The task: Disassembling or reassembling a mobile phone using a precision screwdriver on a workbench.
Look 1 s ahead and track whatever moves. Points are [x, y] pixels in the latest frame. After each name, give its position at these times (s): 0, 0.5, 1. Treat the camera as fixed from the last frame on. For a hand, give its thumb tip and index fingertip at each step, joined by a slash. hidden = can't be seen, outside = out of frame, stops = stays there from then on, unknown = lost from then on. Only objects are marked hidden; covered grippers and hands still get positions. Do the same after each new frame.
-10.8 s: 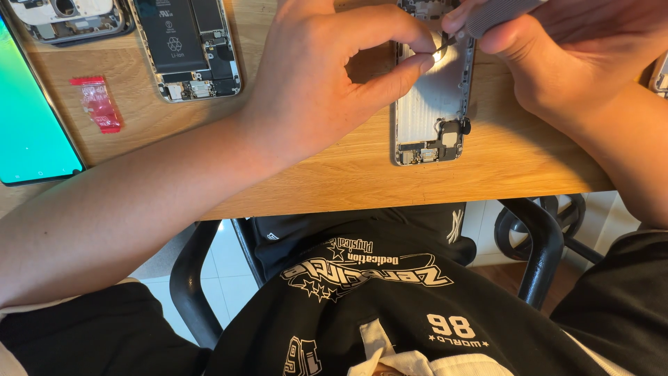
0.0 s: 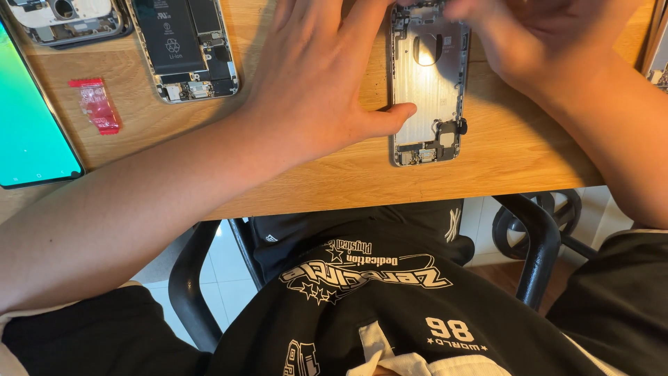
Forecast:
left hand: [412, 109]/outside [411, 110]/[386, 6] [417, 65]/[414, 49]

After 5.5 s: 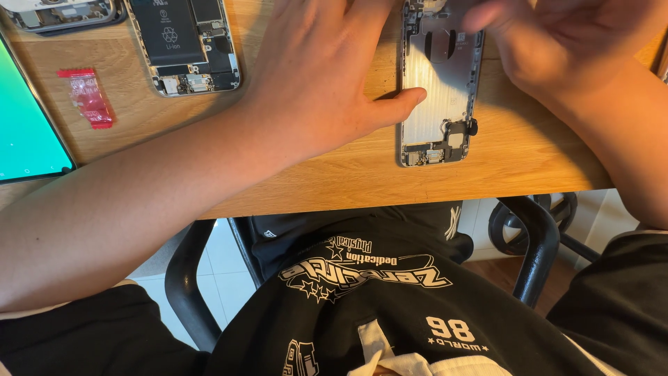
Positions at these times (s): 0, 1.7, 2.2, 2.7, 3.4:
left hand: [420, 95]/outside [416, 96]/outside [416, 96]/outside [441, 60]/[432, 53] [440, 59]/[434, 59]

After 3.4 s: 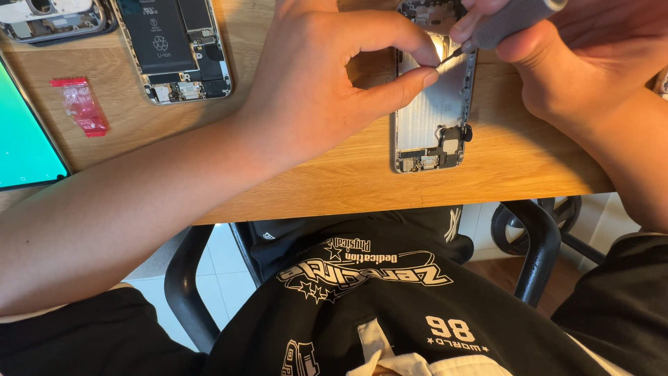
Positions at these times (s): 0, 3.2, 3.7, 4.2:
gray precision screwdriver: [505, 22] hidden [485, 1] [501, 9]
left hand: [435, 67]/[429, 67] [423, 63]/[394, 4] [432, 52]/[416, 47] [428, 47]/[420, 51]

